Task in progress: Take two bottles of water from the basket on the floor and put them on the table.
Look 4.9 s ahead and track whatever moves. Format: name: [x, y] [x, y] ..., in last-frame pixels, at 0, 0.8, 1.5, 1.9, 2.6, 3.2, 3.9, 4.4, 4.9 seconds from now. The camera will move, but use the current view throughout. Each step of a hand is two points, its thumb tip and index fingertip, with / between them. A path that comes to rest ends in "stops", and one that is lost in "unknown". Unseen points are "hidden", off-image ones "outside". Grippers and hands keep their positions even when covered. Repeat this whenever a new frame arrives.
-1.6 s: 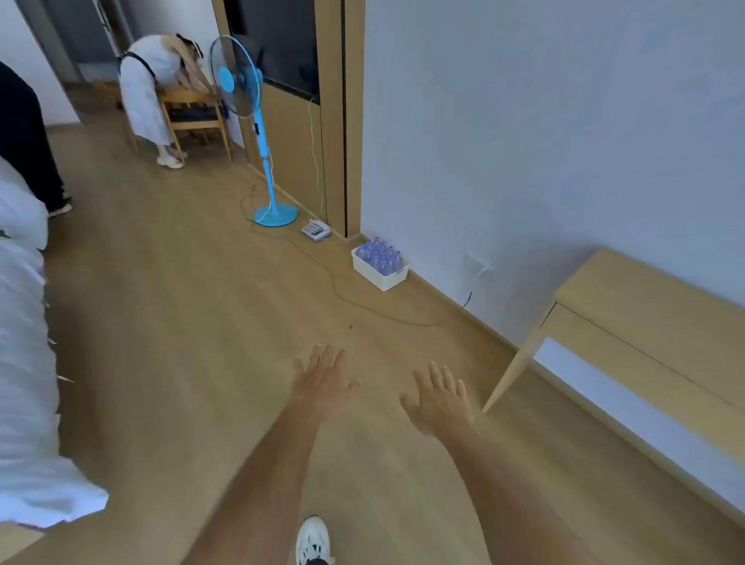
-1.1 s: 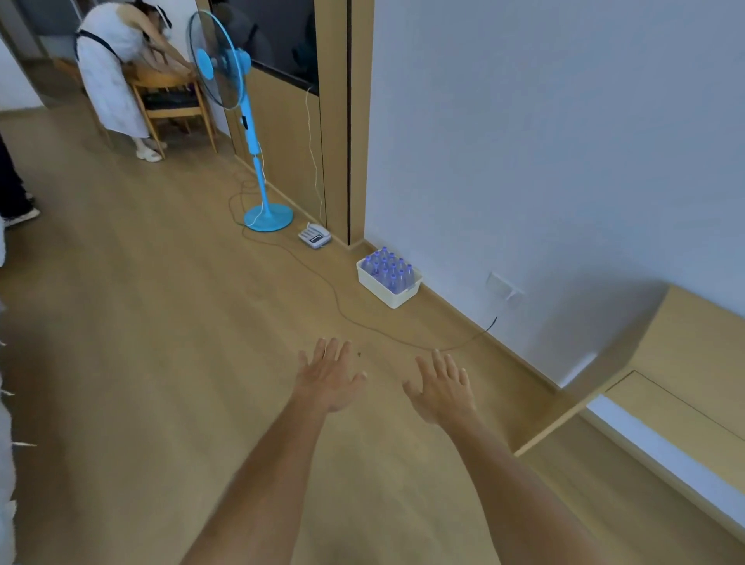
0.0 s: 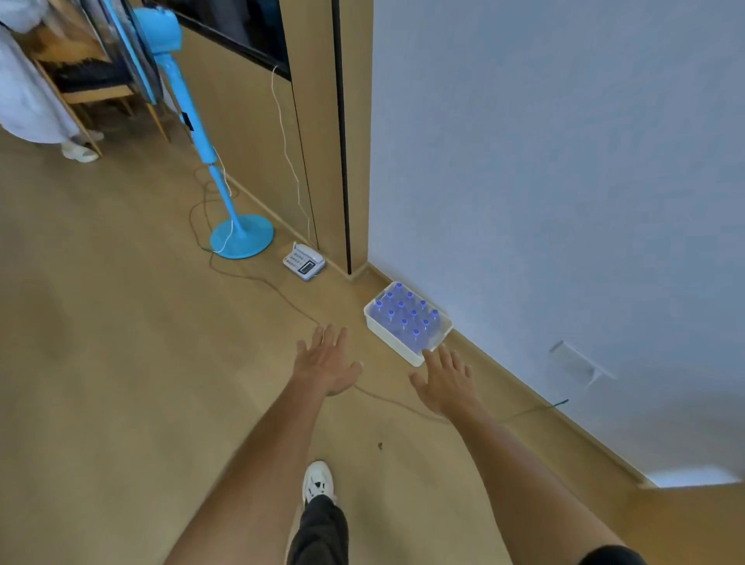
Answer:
clear water bottle with blue cap: [378, 311] [378, 311] [377, 309] [377, 294] [472, 239] outside outside outside outside
clear water bottle with blue cap: [391, 320] [391, 320] [390, 317] [390, 302] [492, 271] outside outside outside outside
left hand: [359, 358]/[344, 324] [372, 242]/[374, 232] [376, 301]/[384, 300] [377, 289]/[385, 286] [491, 226]/[490, 217] outside outside outside outside
right hand: [412, 371]/[425, 347] [404, 266]/[418, 264] [389, 311]/[394, 310] [392, 297]/[395, 295] [518, 261]/[521, 260] outside outside outside outside

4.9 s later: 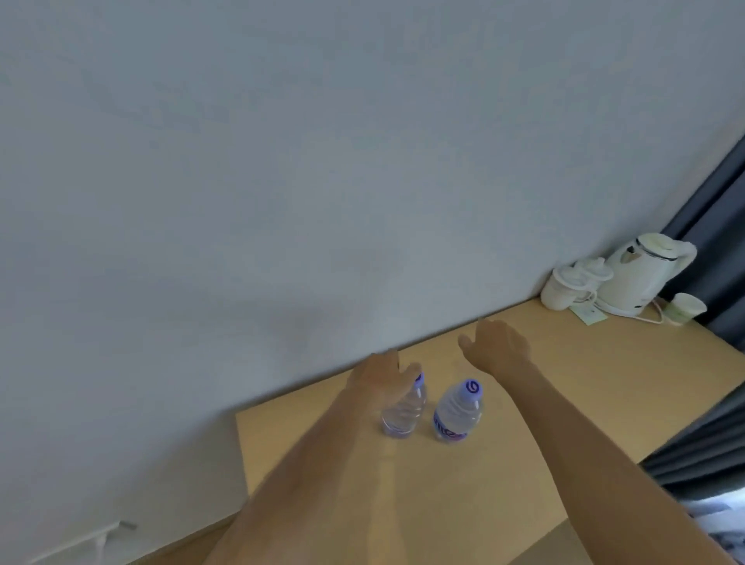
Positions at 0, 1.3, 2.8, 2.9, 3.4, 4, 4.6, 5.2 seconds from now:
right hand: [466, 331]/[482, 332] outside outside outside outside outside unknown

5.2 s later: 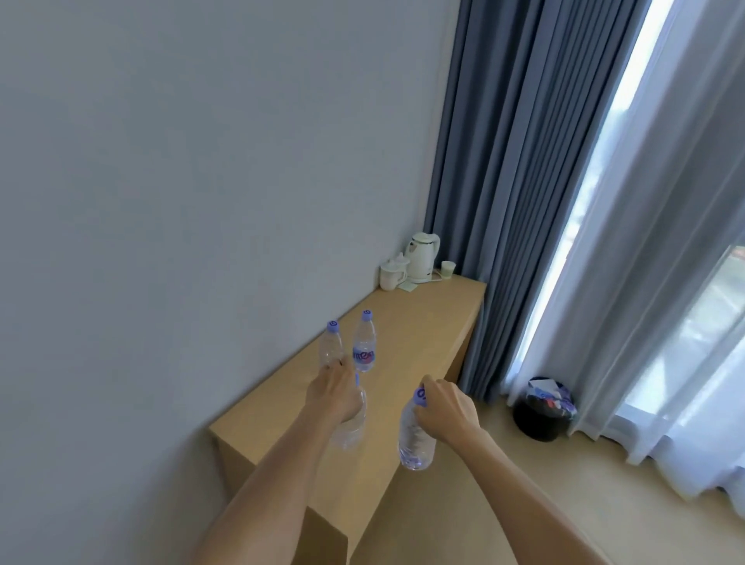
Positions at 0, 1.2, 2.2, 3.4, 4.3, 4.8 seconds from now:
clear water bottle with blue cap: [350, 416] [362, 358] stops
clear water bottle with blue cap: [417, 432] [403, 349] stops
left hand: [357, 379]/[347, 357] [362, 331]/[352, 324] unknown
right hand: [426, 397]/[426, 392] [380, 297]/[385, 295] unknown

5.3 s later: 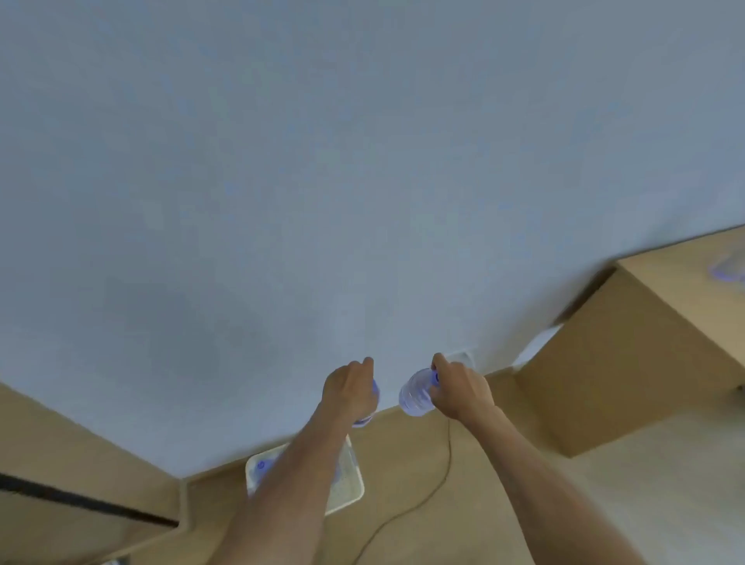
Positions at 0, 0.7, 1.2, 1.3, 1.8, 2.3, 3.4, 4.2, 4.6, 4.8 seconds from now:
clear water bottle with blue cap: [364, 403] outside outside outside outside outside hidden hidden hidden hidden
clear water bottle with blue cap: [419, 393] outside outside outside outside outside hidden hidden hidden hidden
left hand: [371, 382]/[365, 370] outside outside outside outside outside [630, 308]/[585, 295] [382, 435]/[345, 435] [332, 431]/[303, 426] [314, 442]/[294, 432]
right hand: [441, 380]/[440, 369] outside outside outside outside outside [642, 290]/[616, 266] [400, 394]/[387, 371] [353, 406]/[349, 388] [341, 422]/[340, 404]

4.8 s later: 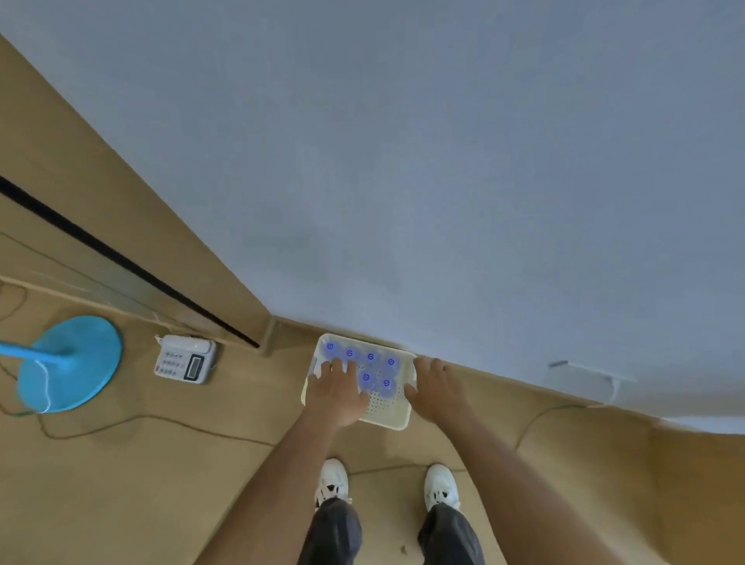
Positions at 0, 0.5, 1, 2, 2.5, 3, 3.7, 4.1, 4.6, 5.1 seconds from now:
clear water bottle with blue cap: [367, 380] [367, 380] [364, 380] [730, 411] outside hidden outside outside outside hidden
clear water bottle with blue cap: [387, 386] [387, 386] [384, 385] outside hidden hidden hidden outside hidden hidden
left hand: [366, 386]/[353, 359] [360, 389]/[362, 370] [364, 384]/[371, 370] outside unknown
right hand: [406, 383]/[416, 361] [381, 392]/[387, 379] [388, 389]/[388, 378] outside unknown

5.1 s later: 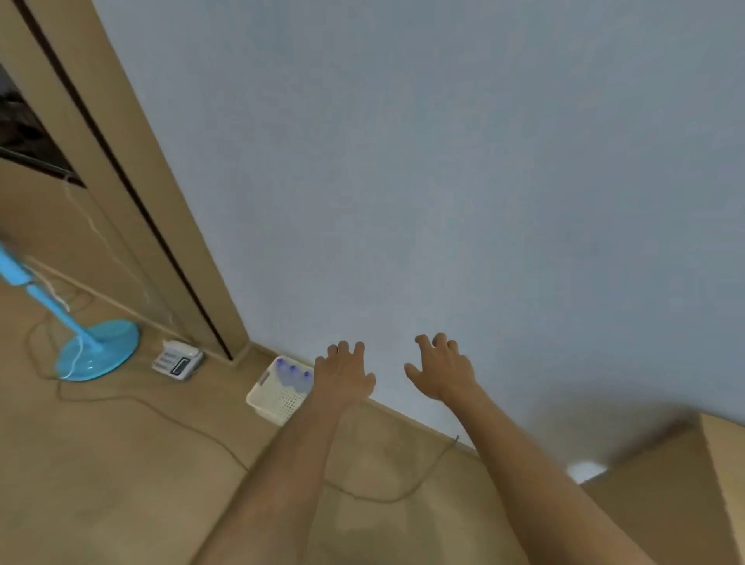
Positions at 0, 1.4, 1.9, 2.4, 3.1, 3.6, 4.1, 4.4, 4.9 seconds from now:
clear water bottle with blue cap: [285, 372] [285, 372] [285, 372] [283, 371] [249, 352] [264, 294] [331, 343] [409, 438] [582, 492]
clear water bottle with blue cap: [297, 377] [297, 377] [297, 377] [293, 376] [272, 364] [284, 320] [351, 419] outside outside
left hand: [371, 370]/[359, 344] [218, 310]/[224, 306] [252, 352]/[258, 343] [276, 363]/[283, 356] [244, 326]/[249, 323] [251, 259]/[256, 258] [319, 304]/[322, 303] [400, 401]/[399, 407] [621, 470]/[632, 474]
right hand: [407, 361]/[420, 337] [246, 316]/[262, 313] [267, 359]/[279, 356] [288, 368]/[293, 363] [268, 340]/[276, 335] [279, 295]/[280, 293] [341, 386]/[331, 386] [444, 560]/outside outside

